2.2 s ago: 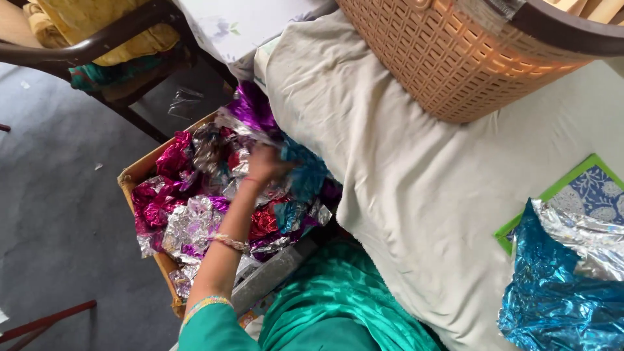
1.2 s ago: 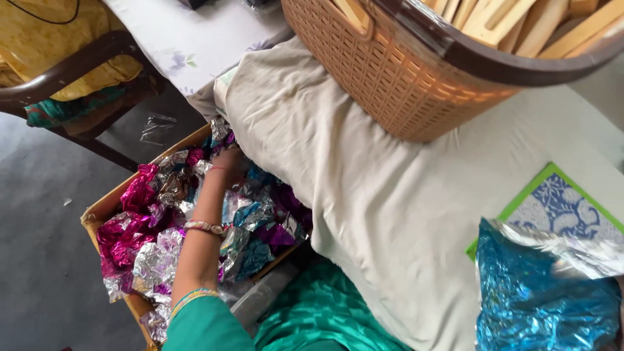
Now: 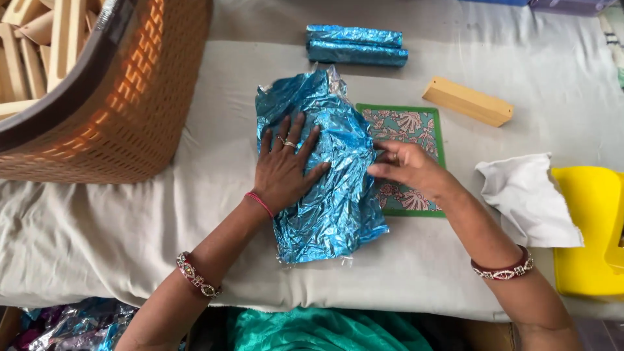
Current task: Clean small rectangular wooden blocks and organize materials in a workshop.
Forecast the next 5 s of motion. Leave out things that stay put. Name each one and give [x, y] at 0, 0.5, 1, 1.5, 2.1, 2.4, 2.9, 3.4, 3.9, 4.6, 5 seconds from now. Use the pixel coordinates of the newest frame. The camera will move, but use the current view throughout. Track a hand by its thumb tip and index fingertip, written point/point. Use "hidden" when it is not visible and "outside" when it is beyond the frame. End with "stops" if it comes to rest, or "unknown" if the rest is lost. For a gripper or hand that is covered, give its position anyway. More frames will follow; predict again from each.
blue and silver foil sheet: [322, 168] [318, 166] [317, 166] [317, 165] [317, 161] [320, 151] [320, 168] [318, 177] [321, 172] [340, 158] [363, 224]
small blue foil strip: hidden hidden hidden hidden [456, 216] [278, 261] [90, 295] hidden hidden hidden hidden
left hand: [327, 165]/[317, 125] [324, 165]/[313, 127] [323, 163]/[313, 126] [323, 163]/[312, 125] [323, 161]/[313, 124] [320, 161]/[309, 125] [327, 168]/[315, 130] [287, 121]/[278, 96] [279, 117]/[274, 92] [273, 115]/[290, 94] [267, 119]/[308, 114]
right hand: [370, 169]/[361, 152] [358, 182]/[362, 190] [355, 192]/[362, 182] [353, 178]/[350, 182] [440, 203]/[437, 214] [276, 281]/[256, 247] [348, 131]/[353, 110] [323, 148]/[329, 116] [373, 169]/[379, 132] [399, 155]/[383, 133] [369, 117]/[381, 132]

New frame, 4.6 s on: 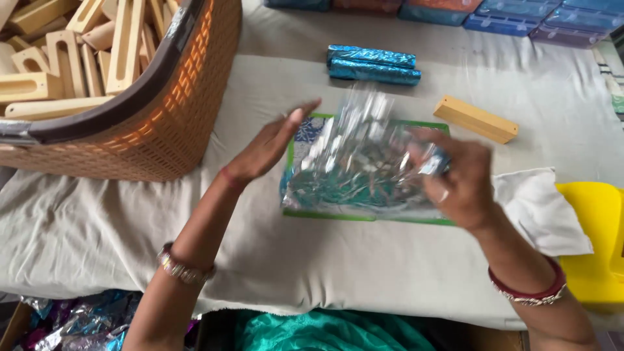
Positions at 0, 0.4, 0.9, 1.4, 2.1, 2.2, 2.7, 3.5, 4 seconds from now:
blue and silver foil sheet: [359, 161] [375, 225] [360, 202] [351, 197] [352, 197] [353, 197] [353, 200] [350, 192] [355, 196]
left hand: [298, 120]/[312, 103] [294, 122]/[328, 121] [324, 152]/[319, 119] [323, 145]/[313, 120] [324, 111]/[322, 110] [331, 110]/[322, 112] [324, 100]/[320, 102] [323, 139]/[315, 98] [325, 139]/[319, 103]
right hand: [414, 160]/[400, 139] [384, 127]/[394, 141] [399, 136]/[403, 137] [331, 173]/[336, 136] [332, 178]/[333, 145] [332, 178]/[332, 145] [332, 178]/[333, 145] [346, 167]/[350, 134] [378, 143]/[406, 103]

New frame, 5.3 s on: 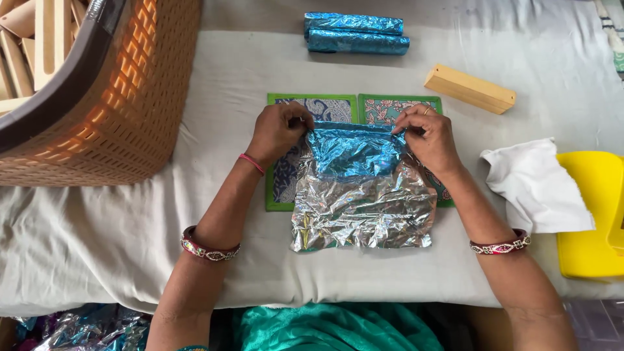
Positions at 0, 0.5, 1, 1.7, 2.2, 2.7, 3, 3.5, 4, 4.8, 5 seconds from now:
rectangular wooden block: [470, 90] [470, 90] [470, 90] [470, 90] [470, 90] [476, 85] [468, 83] [370, 134] [352, 141] [369, 140] [368, 137]
left hand: [302, 125]/[310, 124] [346, 159]/[312, 109] [313, 172]/[303, 117] [346, 167]/[344, 129] [352, 168]/[352, 127] [350, 169]/[348, 129] [350, 169]/[346, 128] [352, 171]/[347, 132] [332, 182]/[296, 110] [336, 161]/[338, 116] [331, 163]/[332, 109]
right hand: [410, 132]/[396, 130] [429, 115]/[417, 103] [342, 171]/[348, 127] [356, 174]/[365, 128] [393, 179]/[409, 137] [468, 105]/[477, 75] [467, 101]/[471, 73] [381, 153]/[373, 116] [363, 157]/[358, 124] [405, 131]/[406, 97] [409, 156]/[408, 118]

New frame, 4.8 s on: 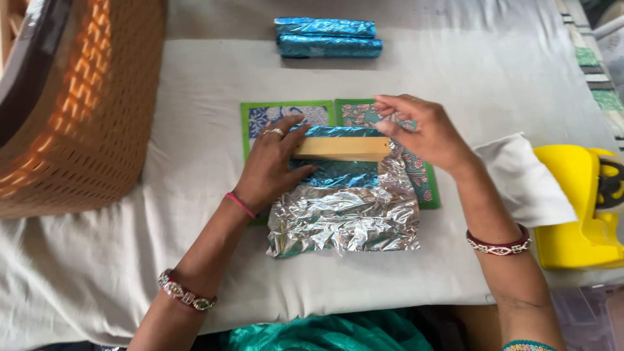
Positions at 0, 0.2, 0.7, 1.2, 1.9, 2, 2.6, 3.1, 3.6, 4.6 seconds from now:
blue and silver foil sheet: [345, 193] [341, 193] [334, 192] [333, 192] [333, 195] [334, 193] [335, 192] [335, 200] [342, 193] [340, 188]
rectangular wooden block: [341, 149] [339, 147] [331, 148] [329, 148] [335, 150] [335, 148] [335, 147] [333, 158] [338, 163] hidden
left hand: [312, 171]/[309, 126] [306, 173]/[302, 120] [294, 171]/[291, 119] [293, 172]/[288, 121] [317, 150]/[299, 109] [323, 153]/[306, 107] [323, 155]/[300, 110] [316, 166]/[305, 149] [315, 171]/[311, 151] [307, 194]/[311, 175]
right hand: [375, 135]/[373, 102] [383, 159]/[377, 122] [365, 163]/[356, 133] [361, 162]/[353, 133] [369, 130]/[369, 125] [370, 128]/[369, 125] [361, 141]/[355, 123] [362, 154]/[361, 147] [363, 162]/[362, 154] [360, 167]/[356, 142]

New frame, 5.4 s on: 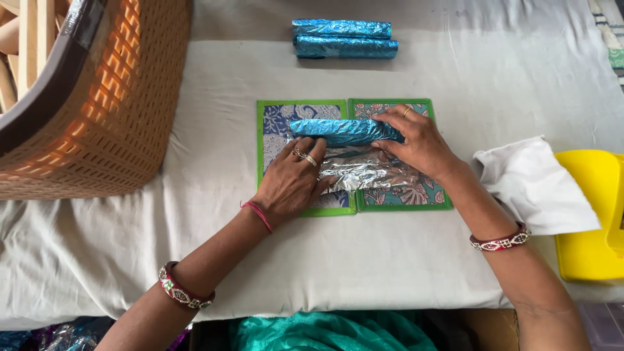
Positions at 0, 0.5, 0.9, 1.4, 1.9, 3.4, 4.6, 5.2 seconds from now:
blue and silver foil sheet: [351, 152] [345, 153] [350, 148] [360, 150] [355, 150] [357, 145] [342, 150] [341, 145]
left hand: [336, 179]/[320, 144] [310, 144]/[302, 126] [320, 144]/[319, 117] [320, 144]/[319, 118] [319, 145]/[316, 119] [321, 152]/[321, 122] [291, 149]/[293, 123] [313, 153]/[313, 121]
right hand: [374, 147]/[373, 118] [376, 145]/[376, 117] [378, 146]/[379, 116] [425, 114]/[425, 101] [408, 120]/[408, 109] [401, 125]/[408, 86] [375, 151]/[372, 127] [370, 158]/[369, 132]

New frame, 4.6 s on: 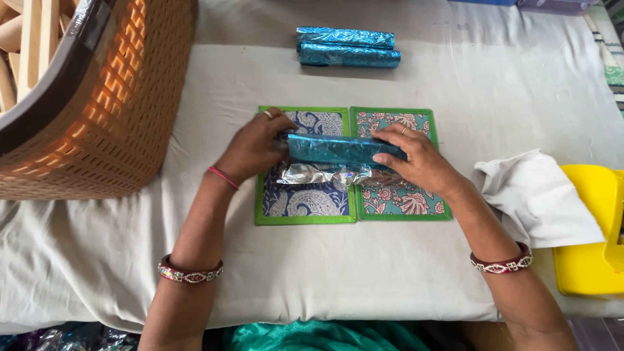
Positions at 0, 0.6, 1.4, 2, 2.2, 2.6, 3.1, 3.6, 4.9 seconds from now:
blue and silver foil sheet: [341, 158] [340, 153] [330, 158] [356, 158] [346, 155] [345, 155] [348, 154] [353, 155] [356, 70]
left hand: [290, 156]/[293, 130] [312, 161]/[313, 129] [283, 163]/[298, 129] [322, 171]/[318, 145] [327, 168]/[324, 134] [318, 169]/[315, 125] [309, 171]/[300, 128] [317, 176]/[318, 126] [321, 82]/[311, 58]
right hand: [375, 159]/[372, 136] [369, 166]/[369, 140] [360, 175]/[354, 145] [402, 163]/[414, 107] [360, 175]/[364, 125] [378, 169]/[380, 125] [389, 174]/[398, 128] [384, 179]/[389, 127] [382, 87]/[402, 61]

